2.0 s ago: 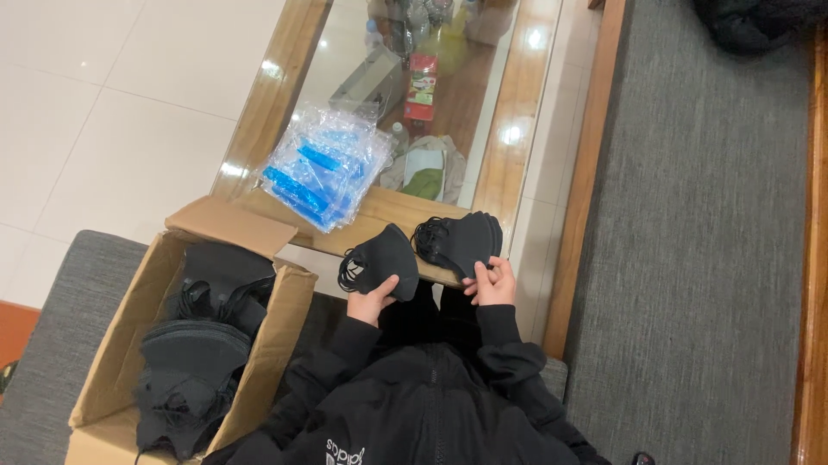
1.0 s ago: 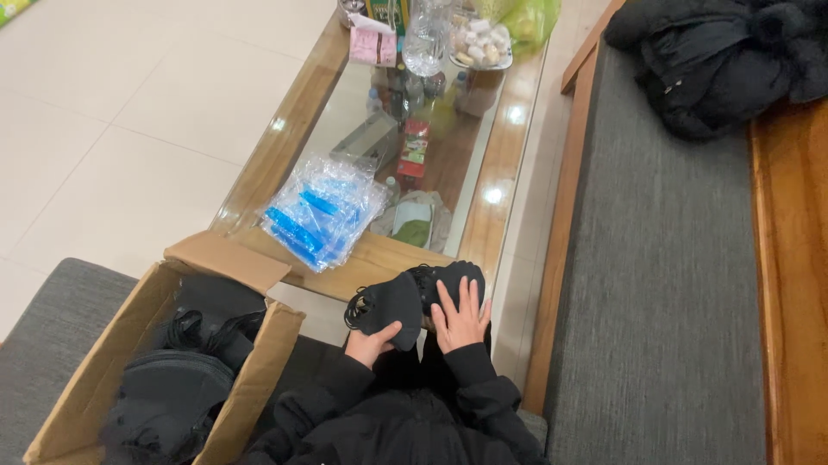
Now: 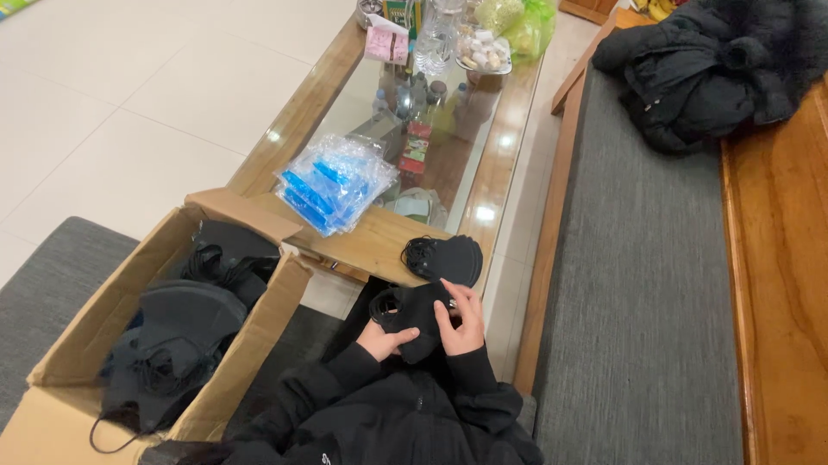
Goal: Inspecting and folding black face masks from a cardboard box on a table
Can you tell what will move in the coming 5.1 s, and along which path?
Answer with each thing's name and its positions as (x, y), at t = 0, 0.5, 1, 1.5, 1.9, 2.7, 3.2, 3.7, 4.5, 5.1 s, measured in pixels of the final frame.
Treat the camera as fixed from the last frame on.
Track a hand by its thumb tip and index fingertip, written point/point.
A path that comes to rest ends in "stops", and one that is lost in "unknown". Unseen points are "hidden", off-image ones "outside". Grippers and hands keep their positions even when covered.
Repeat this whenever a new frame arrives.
bunch of black face masks: (414, 316) (404, 303) (397, 312) (392, 309) (402, 299) (407, 299) (412, 307) (405, 307) (410, 290) (407, 285)
black face mask: hidden (413, 300) (417, 303) (453, 263) (454, 268) (455, 265) (455, 265) (455, 265) (455, 265) hidden
black face mask: hidden hidden hidden hidden hidden hidden hidden (415, 304) (425, 281) (456, 264)
left hand: (421, 329)/(417, 318) (417, 320)/(408, 309) (411, 323)/(397, 306) (408, 322)/(386, 305) (415, 312)/(404, 297) (418, 312)/(410, 300) (421, 320)/(416, 305) (421, 318)/(416, 307) (422, 299)/(414, 284) (412, 296)/(397, 279)
right hand: (438, 303)/(441, 282) (424, 329)/(428, 320) (436, 314)/(435, 307) (465, 282)/(468, 280) (465, 284)/(486, 278) (438, 293)/(452, 278) (432, 300)/(446, 276) (430, 296)/(430, 290) (444, 290)/(448, 282) (468, 279)/(476, 275)

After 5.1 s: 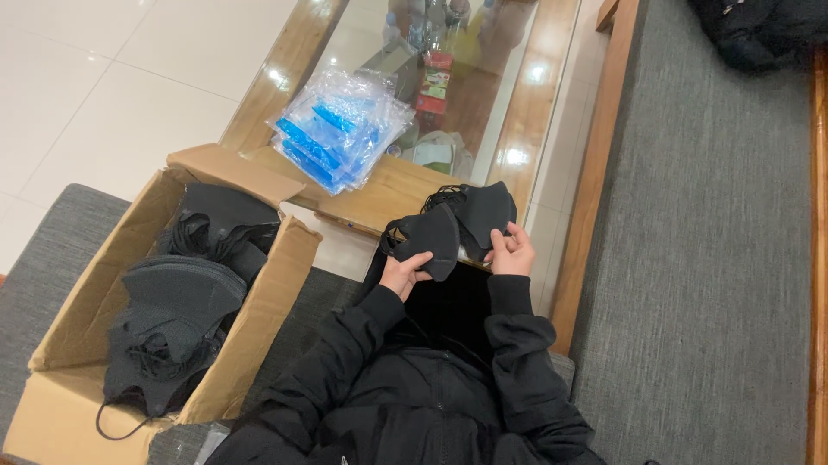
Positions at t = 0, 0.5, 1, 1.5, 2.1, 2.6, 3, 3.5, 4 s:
black face mask: hidden hidden hidden hidden (438, 237) (450, 221) (481, 217) stops
left hand: (432, 253)/(414, 234) (433, 254)/(418, 233) (441, 257)/(426, 235) (447, 263)/(441, 247) (440, 257)/(435, 245) (437, 257)/(428, 241) (428, 249)/(420, 236) (433, 251)/(419, 234) (437, 254)/(416, 230)
right hand: (497, 231)/(506, 226) (494, 236)/(514, 221) (455, 241)/(468, 222) (455, 242)/(465, 215) (448, 251)/(452, 251) (473, 242)/(479, 234) (493, 236)/(507, 226) (488, 237)/(510, 223) (450, 251)/(470, 222)

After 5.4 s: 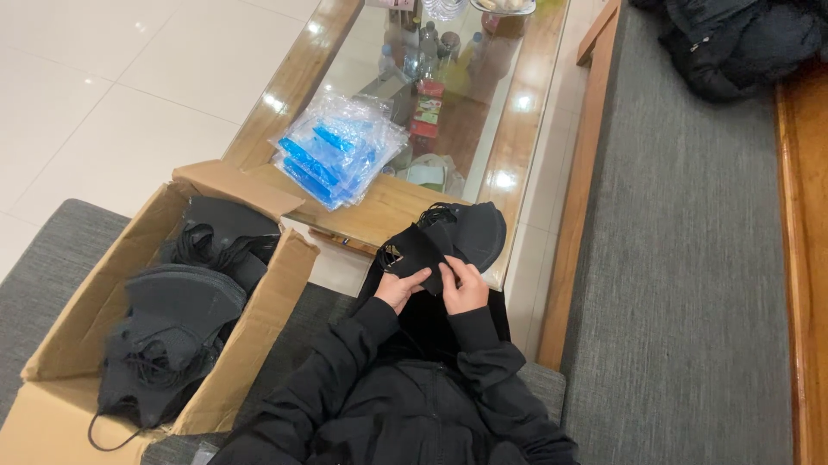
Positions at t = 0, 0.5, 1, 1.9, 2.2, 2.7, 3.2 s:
bunch of black face masks: (411, 257) (413, 250) (418, 255) (423, 255) (426, 259) (422, 270) (416, 256)
black face mask: (420, 252) (474, 232) stops
left hand: (431, 271)/(423, 255) (422, 264)/(411, 246) (427, 267)/(418, 250) (434, 267)/(426, 252) (437, 273)/(430, 262) (441, 279)/(436, 270) (429, 266)/(421, 254)
right hand: (443, 266)/(443, 259) (481, 248)/(485, 243) (482, 250)/(504, 237) (437, 267)/(456, 241) (440, 267)/(459, 237) (448, 255)/(449, 250) (437, 271)/(438, 265)

